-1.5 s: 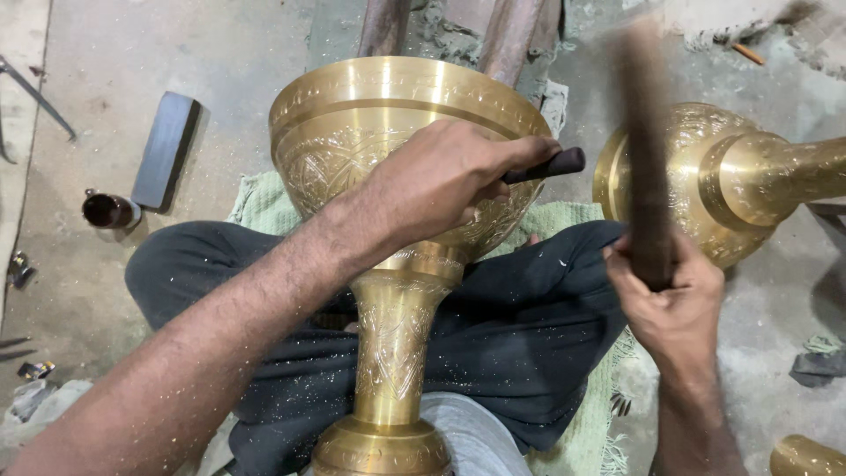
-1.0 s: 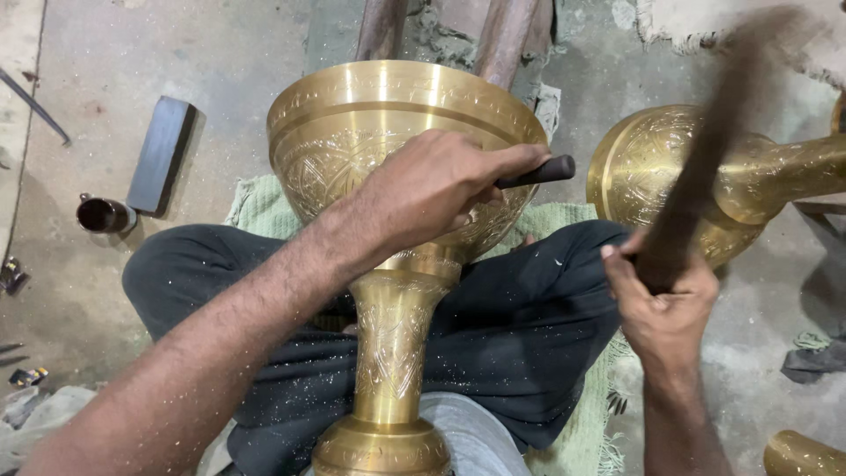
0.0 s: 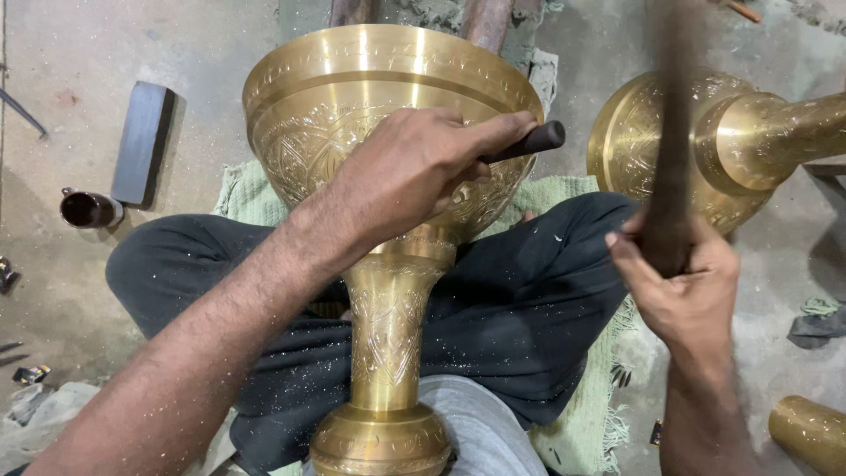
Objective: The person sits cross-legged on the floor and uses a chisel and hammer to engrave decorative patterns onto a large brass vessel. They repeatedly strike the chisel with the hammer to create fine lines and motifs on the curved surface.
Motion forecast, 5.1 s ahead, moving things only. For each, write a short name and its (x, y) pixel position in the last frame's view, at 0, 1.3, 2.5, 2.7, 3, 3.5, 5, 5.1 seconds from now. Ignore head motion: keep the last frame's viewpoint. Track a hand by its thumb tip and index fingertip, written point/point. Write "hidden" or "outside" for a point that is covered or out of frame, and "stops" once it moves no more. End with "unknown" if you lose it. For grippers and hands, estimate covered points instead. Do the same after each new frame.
dark metal chisel: (520, 143) (507, 157) (522, 137) (525, 143) (522, 142) (529, 142) (502, 146) (497, 151)
wooden stick mallet: (671, 139) (778, 206) (755, 156) (758, 156) (685, 150) (757, 167) (566, 132) (705, 155)
left hand: (487, 157)/(530, 121) (479, 176)/(510, 135) (494, 152)/(533, 110) (493, 157)/(533, 117) (488, 160)/(525, 122) (499, 157)/(532, 118) (470, 170)/(499, 127) (466, 170)/(496, 124)
right hand: (613, 241)/(626, 231) (643, 224)/(666, 222) (648, 231)/(672, 214) (650, 230)/(668, 223) (619, 243)/(635, 225) (638, 230)/(654, 228) (603, 235)/(616, 226) (613, 219)/(629, 221)

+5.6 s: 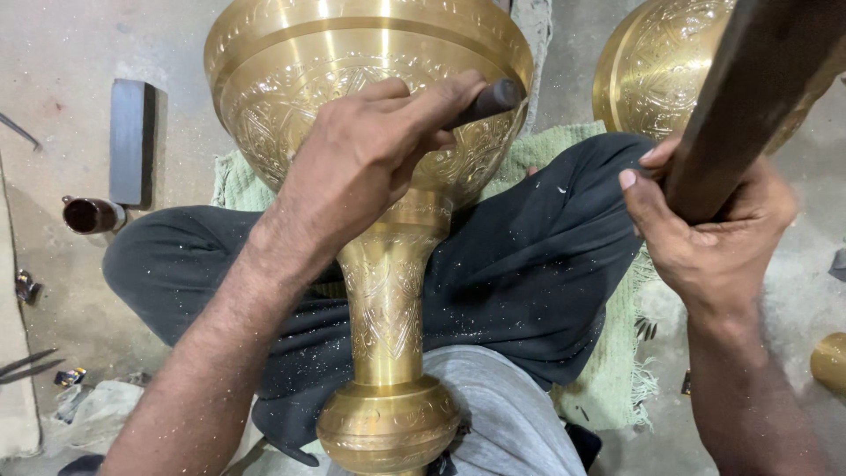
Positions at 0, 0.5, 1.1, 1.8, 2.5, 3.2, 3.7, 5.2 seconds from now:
dark metal chisel: (477, 106) (489, 107) (492, 103) (469, 87) (495, 109) (480, 101) (460, 95) (428, 116)
wooden stick mallet: (756, 93) (750, 98) (582, 104) (764, 86) (705, 109) (596, 83) (639, 83) (430, 68)
left hand: (445, 134)/(474, 78) (449, 129)/(490, 76) (461, 135)/(487, 82) (460, 125)/(471, 73) (463, 134)/(493, 86) (459, 127)/(477, 84) (447, 129)/(455, 76) (430, 129)/(424, 89)
right hand: (631, 176)/(653, 165) (637, 175)/(655, 176) (597, 197)/(612, 194) (635, 149)/(688, 124) (623, 180)/(637, 181) (624, 165)/(630, 159) (634, 159)/(635, 132) (618, 147)/(632, 134)

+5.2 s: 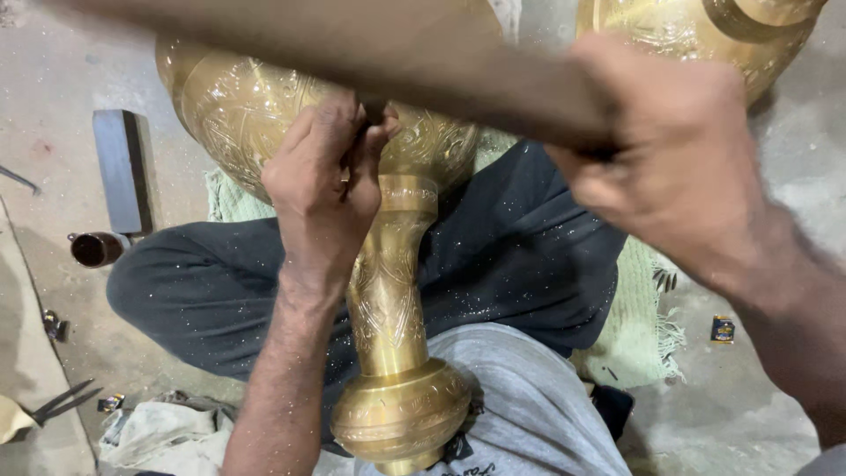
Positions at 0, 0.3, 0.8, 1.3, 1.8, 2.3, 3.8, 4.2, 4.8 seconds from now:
dark metal chisel: (373, 107) (355, 120) (354, 140) (330, 126) (340, 127) (337, 132) (341, 151) (346, 120) (364, 122)
wooden stick mallet: (357, 59) (356, 74) (328, 89) (344, 27) (349, 73) (341, 39) (305, 102) (335, 45) (331, 61)
left hand: (380, 119)/(361, 80) (368, 118)/(352, 89) (370, 134)/(345, 108) (365, 131)/(338, 107) (367, 118)/(333, 95) (374, 128)/(346, 107) (366, 133)/(338, 107) (371, 132)/(341, 107) (369, 119)/(357, 94)
right hand: (563, 110)/(572, 95) (554, 95)/(564, 82) (528, 108)/(538, 79) (565, 120)/(579, 34) (556, 114)/(553, 49) (552, 123)/(569, 46) (551, 126)/(554, 76) (557, 96)/(549, 49) (566, 136)/(587, 104)

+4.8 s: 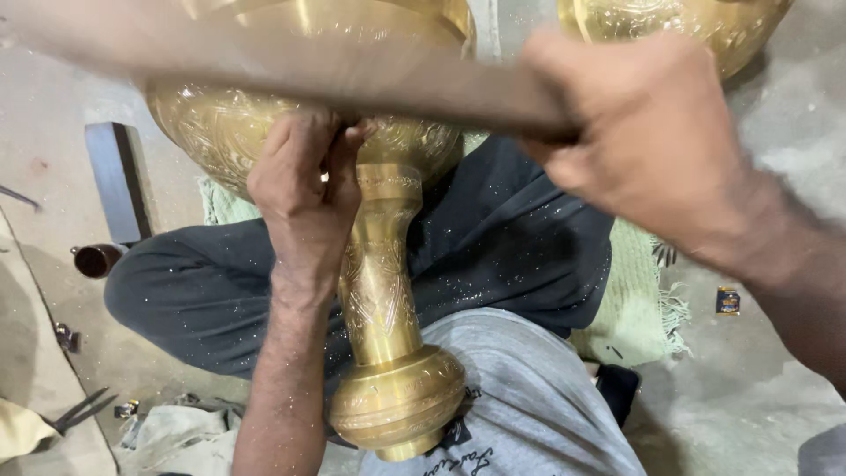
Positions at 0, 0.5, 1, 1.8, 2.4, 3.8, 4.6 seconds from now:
dark metal chisel: (348, 120) (361, 93) (264, 12) (386, 97) (407, 82) (361, 15) (356, 30)
wooden stick mallet: (311, 66) (446, 59) (742, 80) (671, 45) (497, 61) outside outside
left hand: (353, 117)/(339, 95) (364, 121)/(353, 81) (282, 52)/outside (394, 133)/(380, 64) (401, 112)/(396, 54) (357, 56)/outside (367, 76)/(341, 5)
right hand: (536, 120)/(552, 88) (515, 115)/(536, 100) (589, 132)/(613, 134) (606, 176)/(622, 172) (595, 144)/(606, 117) (589, 138)/(605, 135) (594, 36)/(597, 0)

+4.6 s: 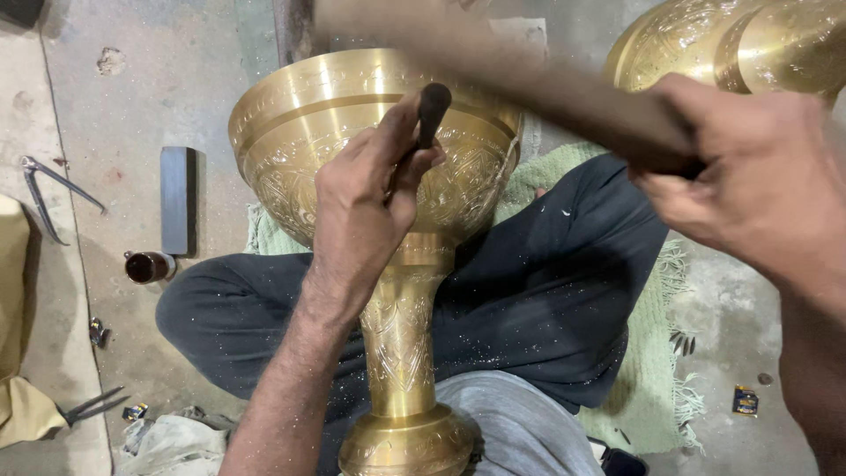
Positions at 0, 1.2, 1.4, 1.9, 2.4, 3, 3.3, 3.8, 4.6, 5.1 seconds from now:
dark metal chisel: (430, 115) (423, 108) (427, 123) (421, 113) (418, 116) (421, 128) (422, 118) (425, 122) (416, 125) (412, 127)
wooden stick mallet: (516, 77) (482, 47) (476, 80) (706, 49) (562, 50) (458, 85) (543, 59) (623, 67) (720, 77) (450, 74)
left hand: (431, 151)/(422, 96) (423, 150)/(413, 97) (414, 150)/(416, 122) (424, 145)/(410, 94) (421, 150)/(409, 99) (420, 150)/(408, 102) (424, 151)/(415, 103) (426, 154)/(415, 107) (419, 157)/(404, 106) (412, 157)/(398, 106)
right hand: (637, 150)/(643, 123) (609, 132)/(619, 74) (621, 148)/(630, 100) (641, 112)/(668, 74) (633, 126)/(617, 71) (625, 139)/(627, 98) (620, 139)/(617, 93) (630, 144)/(623, 109) (645, 130)/(674, 107) (605, 138)/(619, 94)

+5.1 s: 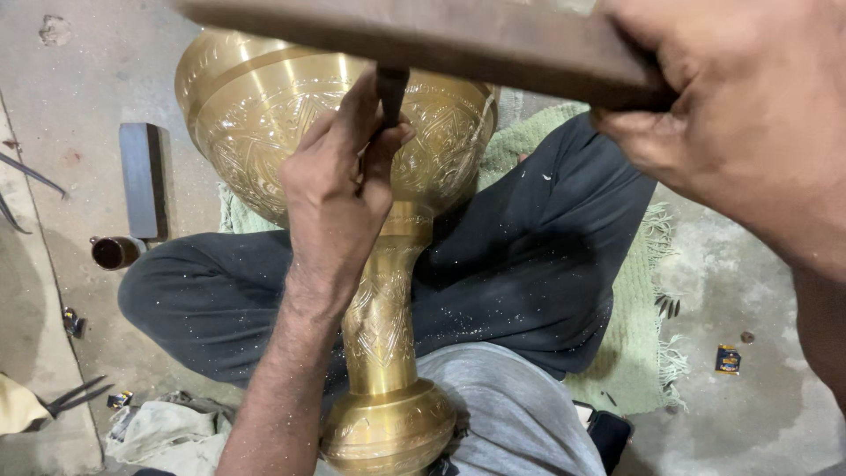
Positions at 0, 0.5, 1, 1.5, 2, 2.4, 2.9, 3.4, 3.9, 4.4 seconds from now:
dark metal chisel: (391, 95) (396, 96) (394, 93) (397, 92) (398, 97) (396, 99) (407, 96) (410, 86) (411, 82) (437, 88)
wooden stick mallet: (430, 33) (497, 33) (585, 36) (558, 47) (598, 66) (504, 71) (534, 68) (659, 95) (579, 80) (617, 102)
left hand: (393, 128)/(376, 72) (394, 129)/(381, 88) (393, 127)/(374, 77) (395, 128)/(379, 77) (401, 129)/(383, 82) (393, 134)/(375, 82) (401, 128)/(394, 76) (398, 123)/(393, 67) (400, 117)/(397, 68) (415, 123)/(426, 72)
right hand: (596, 100)/(611, 50) (582, 112)/(596, 85) (587, 102)/(588, 62) (574, 120)/(591, 81) (574, 131)/(592, 106) (591, 148)/(611, 109) (570, 138)/(591, 116) (595, 143)/(629, 112) (585, 129)/(570, 74) (570, 151)/(586, 137)

